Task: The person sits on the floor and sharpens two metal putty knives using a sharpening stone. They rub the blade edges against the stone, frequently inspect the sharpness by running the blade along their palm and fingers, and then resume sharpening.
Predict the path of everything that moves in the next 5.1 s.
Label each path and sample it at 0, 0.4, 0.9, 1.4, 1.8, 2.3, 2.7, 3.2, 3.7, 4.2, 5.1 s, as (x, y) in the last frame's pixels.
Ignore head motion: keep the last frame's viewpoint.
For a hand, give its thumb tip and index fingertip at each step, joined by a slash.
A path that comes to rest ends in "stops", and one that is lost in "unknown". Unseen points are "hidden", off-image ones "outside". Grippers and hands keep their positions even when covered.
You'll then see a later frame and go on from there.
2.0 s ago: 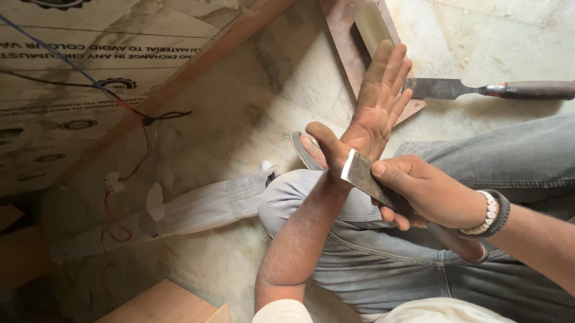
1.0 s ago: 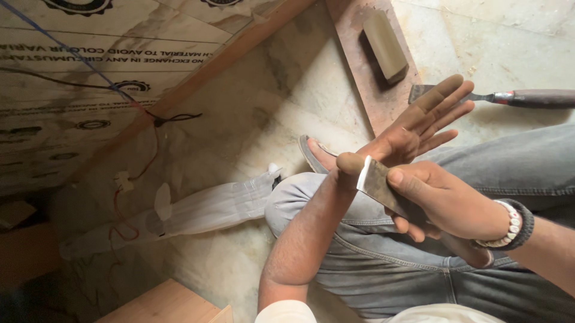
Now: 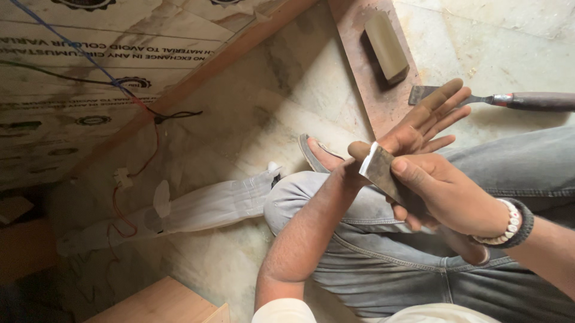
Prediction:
wide steel chisel with brown handle: (410, 200) (409, 197) (412, 194) (416, 193) (413, 197) (413, 208) (414, 210) (426, 185) (393, 167) (391, 178) (416, 179)
left hand: (351, 147)/(448, 85) (353, 150)/(440, 71) (359, 139)/(431, 69) (363, 133)/(406, 58) (367, 153)/(429, 70) (394, 176)/(467, 106) (393, 199)/(473, 119) (375, 110)/(419, 82) (272, 115)/(344, 102) (264, 148)/(348, 110) (318, 200)/(380, 96)
right hand: (402, 161)/(393, 197) (401, 160)/(395, 194) (405, 154)/(399, 189) (409, 152)/(402, 185) (404, 160)/(400, 194) (399, 169)/(399, 206) (397, 172)/(402, 207) (427, 148)/(412, 181) (385, 178)/(372, 137) (371, 192)/(365, 148) (388, 176)/(371, 156)

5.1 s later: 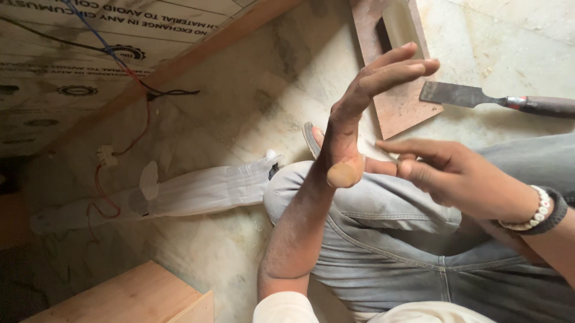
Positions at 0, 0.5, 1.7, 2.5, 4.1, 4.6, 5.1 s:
wide steel chisel with brown handle: (427, 175) (429, 195) (424, 197) (539, 62) (425, 53) (423, 41) (421, 29)
left hand: (337, 189)/(407, 83) (395, 136)/(400, 64) (360, 119)/(377, 54) (355, 49)/(369, 34) (424, 118)/(414, 48) (431, 83)/(411, 34) (441, 83)/(408, 41)
right hand: (400, 170)/(380, 149) (395, 168)/(372, 162) (398, 157)/(372, 156) outside/(505, 28) (432, 57)/(423, 51) (417, 52)/(405, 46) (433, 51)/(424, 42)

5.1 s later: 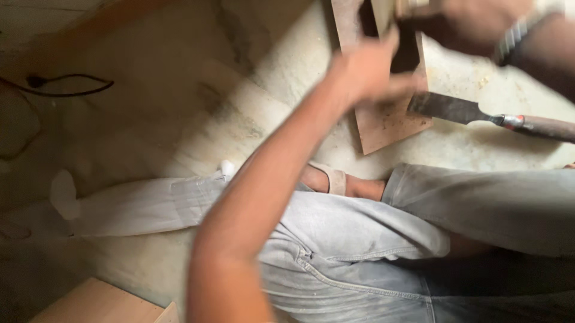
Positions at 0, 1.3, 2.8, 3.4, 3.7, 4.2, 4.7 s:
wide steel chisel with brown handle: (411, 11) outside (447, 164) (455, 155) (463, 151) (500, 119) (459, 146)
left hand: (426, 88)/(392, 22) (427, 96)/(396, 8) (467, 211)/(469, 143) (431, 146)/(429, 139) (426, 145)/(431, 136) (412, 125)/(422, 114) (441, 134)/(435, 128)
right hand: (421, 43)/(412, 27) (433, 27)/(412, 13) (461, 146)/(444, 169) (449, 131)/(419, 148) (461, 128)/(432, 142) (521, 84)/(472, 106) (459, 117)/(432, 127)

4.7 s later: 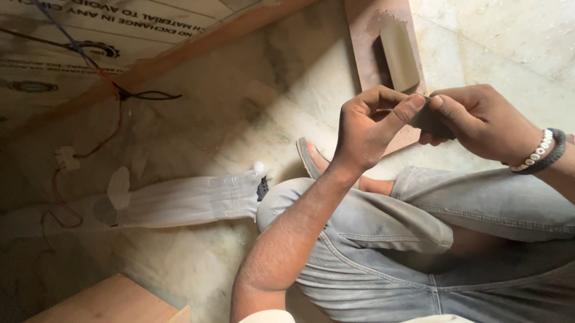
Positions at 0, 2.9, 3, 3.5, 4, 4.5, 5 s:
wide steel chisel with brown handle: (438, 123) (426, 39) (446, 44) (445, 44) (445, 50) (445, 54) (447, 57)
left hand: (415, 104)/(414, 107) (436, 100)/(415, 43) (435, 110)/(415, 54) (431, 109)/(410, 52) (427, 113)/(403, 58) (432, 112)/(405, 59) (434, 112)/(409, 62)

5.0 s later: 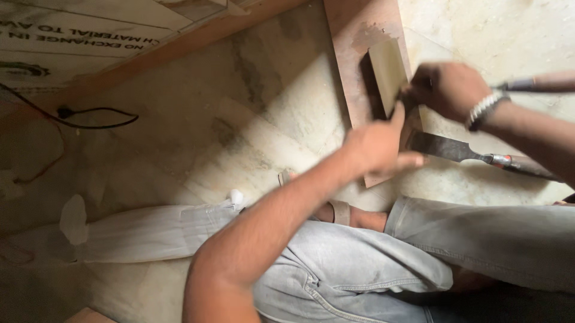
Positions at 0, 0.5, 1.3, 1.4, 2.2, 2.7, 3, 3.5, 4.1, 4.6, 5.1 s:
wide steel chisel with brown handle: (436, 92) (463, 21) (450, 155) (448, 161) (443, 174) (436, 174) (434, 171) (443, 176) (432, 163) (423, 147) (450, 172)
left hand: (420, 156)/(394, 94) (426, 62)/(378, 7) (450, 176)/(442, 181) (449, 179)/(442, 189) (457, 187)/(443, 205) (449, 187)/(437, 201) (451, 183)/(434, 192) (451, 190)/(433, 197) (444, 180)/(421, 192) (437, 164)/(420, 181) (461, 190)/(441, 202)
right hand: (404, 84)/(418, 82) outside/(438, 6) (557, 111)/(475, 107) (542, 114)/(472, 112) (464, 141)/(460, 135) (481, 130)/(483, 115) (487, 122)/(495, 119) (515, 139)/(529, 136) (527, 132)/(531, 121) (513, 143)/(528, 110) (514, 131)/(511, 135)

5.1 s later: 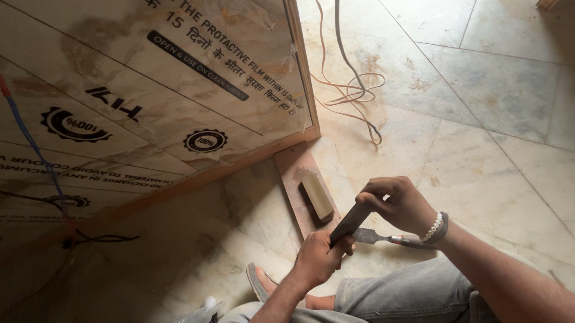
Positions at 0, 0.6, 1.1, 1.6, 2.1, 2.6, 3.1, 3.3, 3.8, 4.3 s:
wide steel chisel with brown handle: (344, 229) (335, 223) (328, 218) (339, 224) (336, 221) (333, 222) (338, 224) (335, 222) (326, 218) (308, 221)
left hand: (353, 238)/(349, 254) (344, 229)/(345, 248) (336, 224)/(340, 237) (358, 231)/(342, 219) (351, 227)/(342, 216) (345, 228)/(335, 219) (342, 227)/(344, 238) (338, 224)/(341, 240) (331, 219)/(335, 235) (315, 212)/(316, 223)
right hand: (359, 197)/(361, 201) (358, 192)/(348, 182) (358, 193)/(349, 177) (354, 203)/(338, 185) (352, 203)/(343, 185) (354, 197)/(352, 197) (355, 190)/(349, 198) (353, 189)/(349, 197) (357, 180)/(350, 189) (352, 240)/(351, 219)

